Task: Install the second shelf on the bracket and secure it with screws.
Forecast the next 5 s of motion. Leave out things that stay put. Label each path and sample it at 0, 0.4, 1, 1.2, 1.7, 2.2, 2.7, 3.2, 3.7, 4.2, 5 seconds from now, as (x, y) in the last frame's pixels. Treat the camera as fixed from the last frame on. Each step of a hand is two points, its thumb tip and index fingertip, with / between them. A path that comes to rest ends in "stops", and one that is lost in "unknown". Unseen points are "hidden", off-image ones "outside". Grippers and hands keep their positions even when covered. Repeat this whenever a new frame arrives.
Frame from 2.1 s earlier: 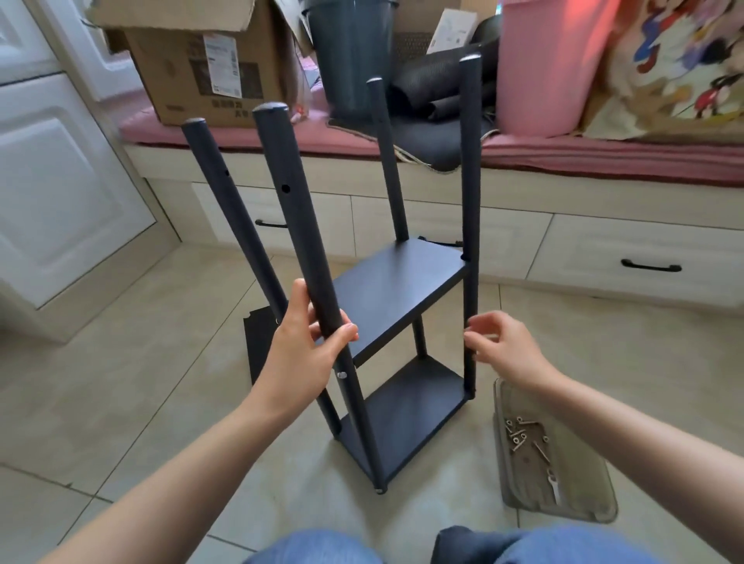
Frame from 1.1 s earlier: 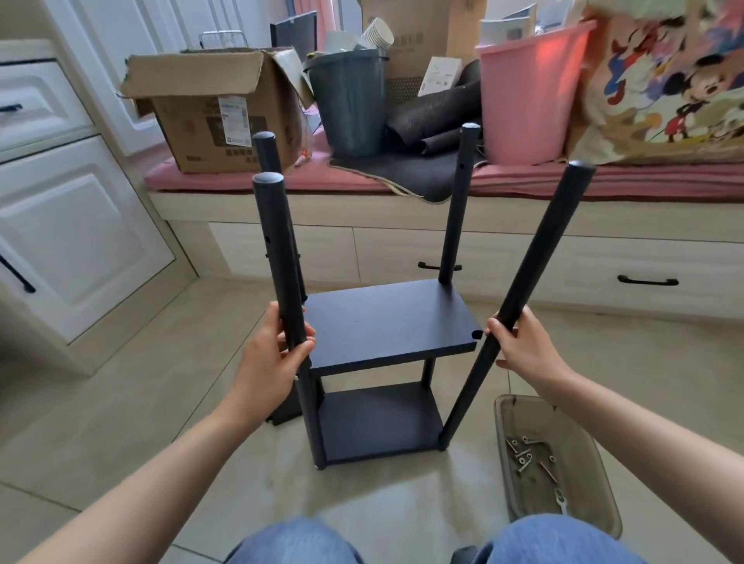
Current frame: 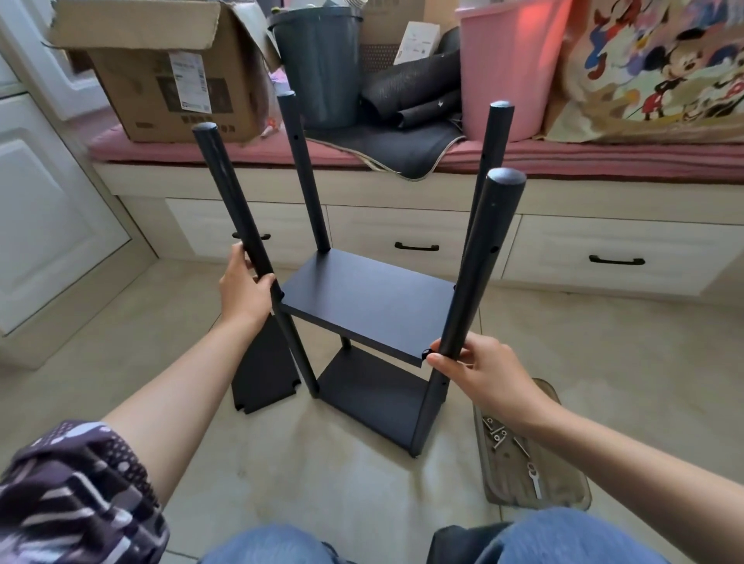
left hand: (269, 274)/(255, 252) (331, 324)/(311, 328) (383, 340)/(352, 343) (389, 340)/(382, 329) (402, 368)/(393, 330) (432, 377)/(394, 319) (440, 365)/(400, 312) (438, 364)/(400, 312) (435, 366)/(399, 314) (443, 366)/(402, 314) (439, 373)/(398, 318)
right hand: (427, 355)/(432, 355) (433, 352)/(428, 340) (435, 340)/(431, 318) (428, 337)/(421, 313) (419, 327)/(414, 295) (420, 325)/(422, 307) (502, 398)/(502, 392) (494, 452)/(491, 444) (499, 447)/(495, 447) (492, 413)/(492, 412) (448, 387)/(451, 388)

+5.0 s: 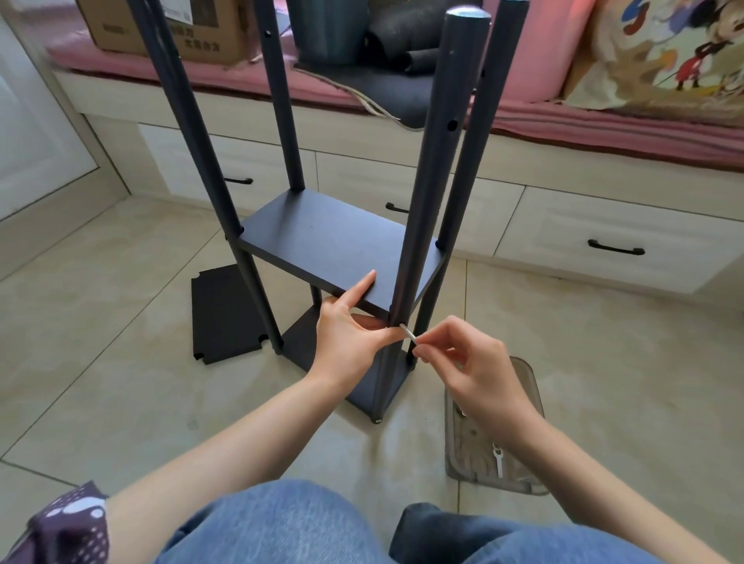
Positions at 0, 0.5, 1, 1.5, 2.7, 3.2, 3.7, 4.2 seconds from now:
left hand: (410, 334)/(373, 270) (408, 331)/(372, 268) (410, 328)/(371, 267) (401, 325)/(354, 263) (386, 298)/(382, 291) stops
right hand: (417, 348)/(420, 349) (410, 347)/(412, 346) (405, 339)/(407, 339) (405, 335)/(407, 333) (406, 331)/(407, 330) (404, 330)/(408, 301) (400, 332)/(402, 304) (399, 326)/(405, 300)

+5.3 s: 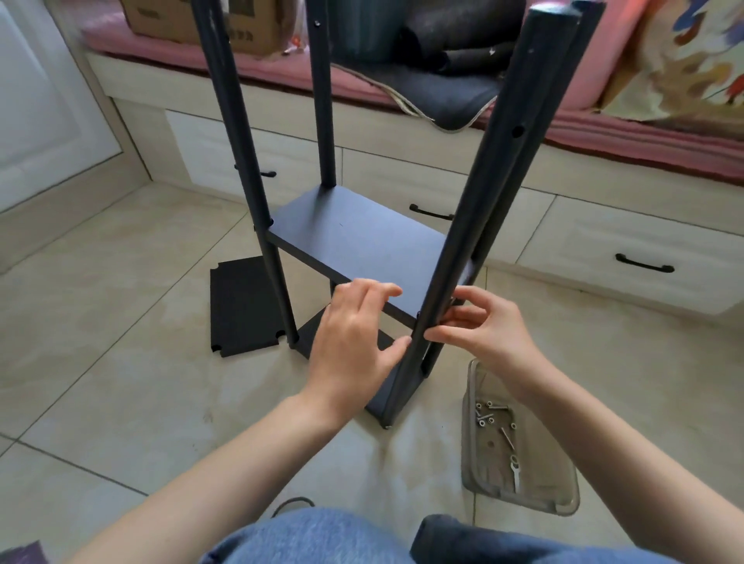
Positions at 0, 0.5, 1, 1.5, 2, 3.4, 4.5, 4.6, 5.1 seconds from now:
black metal shelf rack: (363, 247) (369, 244) (371, 241) (376, 245) (394, 251) (401, 258) (406, 258) (406, 258) (392, 252)
translucent plastic parts tub: (517, 442) (517, 442) (517, 442) (517, 442) (517, 442) (472, 440) stops
left hand: (405, 336)/(394, 292) (433, 336)/(430, 300) (435, 334)/(432, 284) (429, 336)/(425, 286) (434, 339)/(431, 289) (435, 337)/(431, 283) stops
right hand: (422, 337)/(430, 295) (445, 326)/(433, 293) (442, 294)/(428, 302) (458, 313)/(446, 313) (517, 416)/(510, 412) (442, 436)/(444, 429) (451, 404)/(452, 405) (456, 395)/(457, 401) (451, 344)/(443, 352)

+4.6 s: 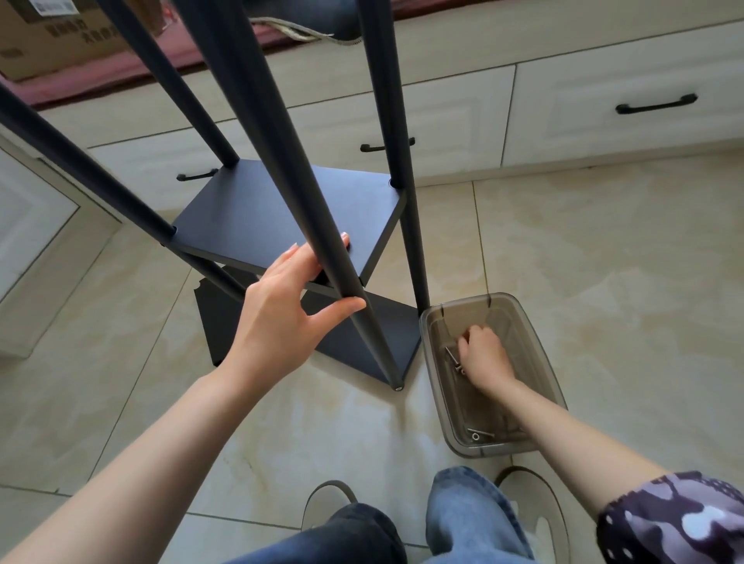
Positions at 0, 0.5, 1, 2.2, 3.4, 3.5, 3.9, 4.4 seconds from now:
black metal shelf rack: (291, 222) (279, 220) (285, 214) (137, 237) (52, 392) (59, 391) (63, 418) (52, 414)
left hand: (361, 300)/(348, 234) (365, 300)/(347, 236) (374, 292)/(353, 244) (203, 261)/(175, 223) (3, 441)/(33, 418) (7, 443)/(42, 422) (35, 448)/(63, 434) (22, 445)/(53, 421)
right hand: (459, 335)/(464, 340) (414, 292)/(407, 304) (379, 292)/(374, 308) (304, 251)/(301, 272) (120, 335)/(132, 347) (114, 342)/(129, 353) (113, 357)/(128, 366) (87, 387)/(98, 394)

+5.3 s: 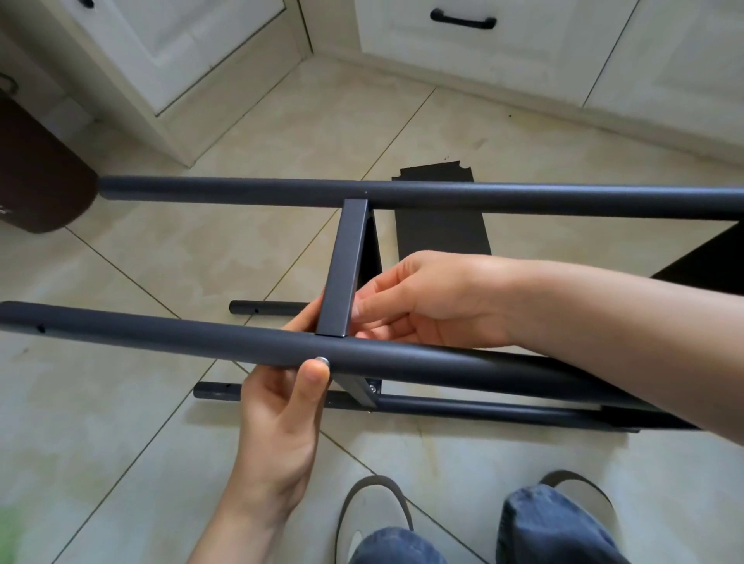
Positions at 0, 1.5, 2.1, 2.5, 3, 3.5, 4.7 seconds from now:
black metal shelf rack: (352, 291) (350, 295) (347, 304) (345, 309) stops
small flat silver wrench: hidden (384, 336) hidden hidden hidden hidden (377, 360)
left hand: (330, 350)/(329, 297) (332, 364)/(350, 264) (332, 375)/(345, 276) (329, 384)/(343, 281) (326, 394)/(341, 285) stops
right hand: (348, 319)/(346, 321) (343, 334)/(351, 345) (336, 347)/(344, 362) (336, 352)/(338, 364) (333, 359)/(336, 372) (332, 357)/(345, 373) (329, 351)/(340, 368)

